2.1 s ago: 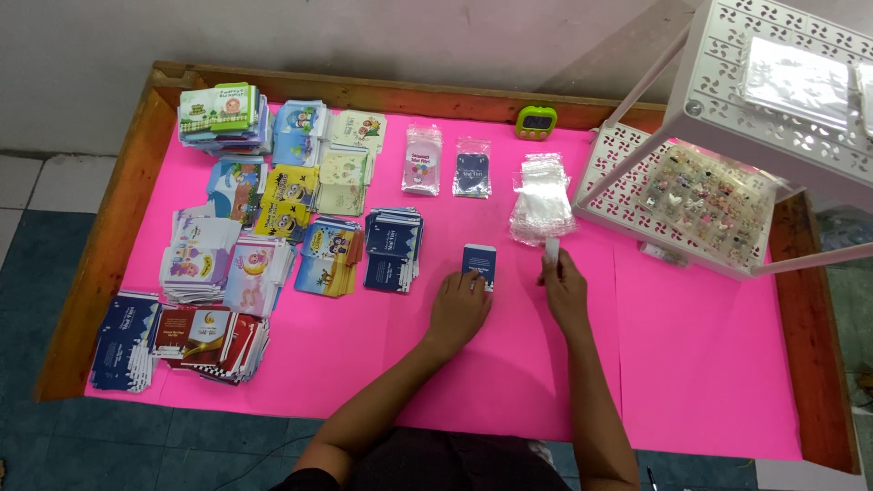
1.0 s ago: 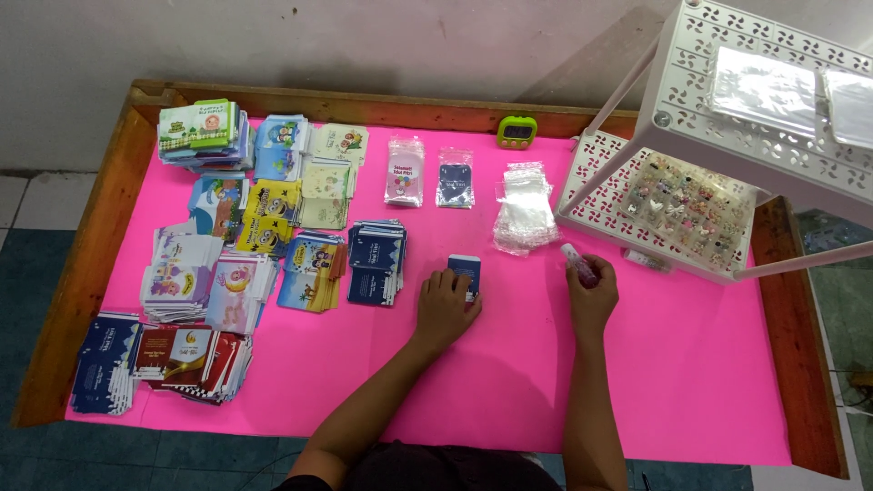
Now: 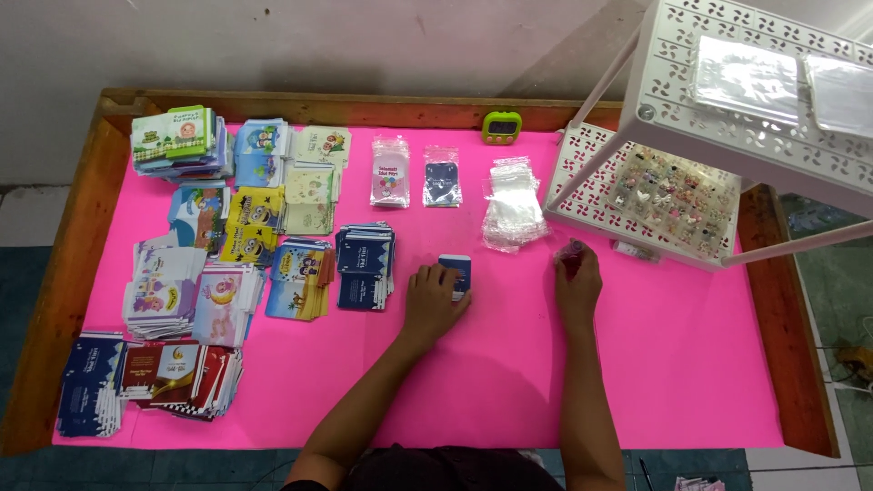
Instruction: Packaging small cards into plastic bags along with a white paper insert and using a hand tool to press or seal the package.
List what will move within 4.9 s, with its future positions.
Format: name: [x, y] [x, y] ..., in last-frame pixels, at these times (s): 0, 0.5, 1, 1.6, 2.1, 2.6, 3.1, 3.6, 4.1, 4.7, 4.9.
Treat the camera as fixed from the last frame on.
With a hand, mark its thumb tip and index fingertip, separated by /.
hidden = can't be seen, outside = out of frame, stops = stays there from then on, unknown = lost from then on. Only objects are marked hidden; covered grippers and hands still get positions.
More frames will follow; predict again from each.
small clear plastic bag: hidden hidden [504, 225] [444, 213] [446, 268] [452, 280] [448, 280] [445, 280] [440, 282] stops
left hand: [469, 291]/[455, 278] [487, 238]/[495, 224] [490, 231]/[491, 228] [456, 214]/[446, 207] [438, 258]/[444, 260] [454, 276]/[458, 274] [455, 280]/[456, 280] [453, 277]/[455, 277] [442, 265]/[447, 270] [440, 268]/[440, 273] [433, 265]/[434, 269]
right hand: [555, 261]/[573, 246] [559, 270]/[577, 238] [561, 268]/[577, 237] [571, 269]/[598, 239] [514, 277]/[503, 269] [473, 289]/[474, 269] [466, 289]/[475, 271] [463, 291]/[470, 273] [469, 285]/[464, 265] [469, 282]/[483, 255] [478, 275]/[490, 252]

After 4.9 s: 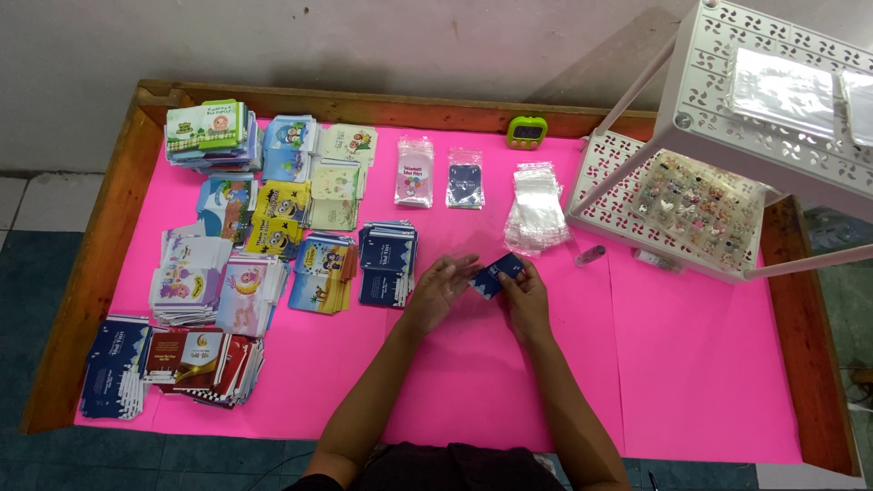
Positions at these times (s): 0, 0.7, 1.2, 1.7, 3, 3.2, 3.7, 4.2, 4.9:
navy blue card envelope: [498, 276] [513, 269] [527, 269] [508, 279] [494, 277] [495, 275] [489, 278] [482, 290] [474, 307]
small clear plastic bag: [461, 284] [457, 288] [462, 293] [472, 298] [473, 307] [472, 308] [473, 307] [470, 308] [474, 302]
left hand: [456, 264]/[456, 268] [458, 265]/[457, 260] [471, 281]/[458, 265] [480, 295]/[475, 274] [483, 294]/[480, 287] [483, 293]/[481, 285] stops
right hand: [499, 276]/[511, 254] [513, 267]/[522, 257] [534, 269]/[542, 262] [512, 277]/[515, 271] [515, 277]/[517, 260] [516, 276]/[520, 261] [510, 278]/[513, 265] [500, 282]/[502, 273] [488, 289]/[486, 285]

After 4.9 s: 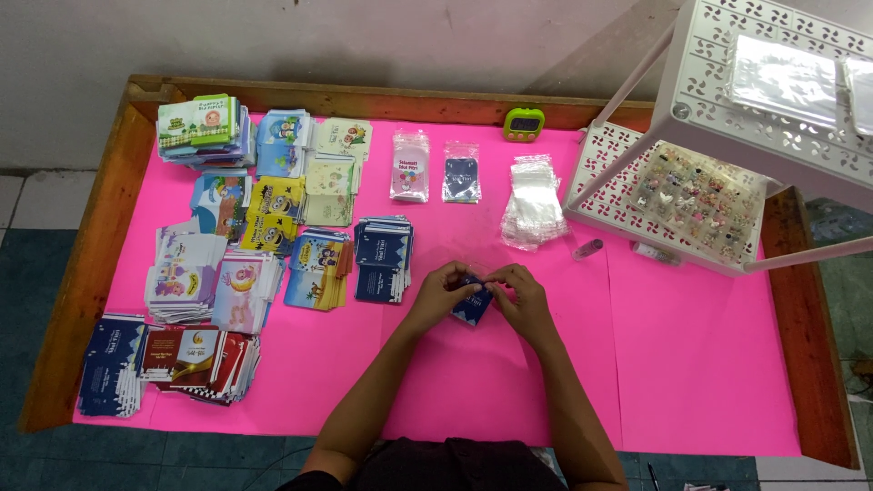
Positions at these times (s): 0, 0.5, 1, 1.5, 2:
navy blue card envelope: [472, 301] [468, 306] [476, 299] [498, 305] [464, 183]
small clear plastic bag: [473, 296] [471, 301] [478, 294] [498, 297] [464, 179]
left hand: [484, 287]/[482, 274] [480, 279]/[481, 274] [478, 275]/[483, 275] [489, 289]/[488, 287] [456, 172]/[448, 169]
right hand: [487, 283]/[485, 279] [480, 293]/[484, 284] [487, 281]/[489, 276] [505, 276]/[517, 255] [514, 266]/[519, 252]

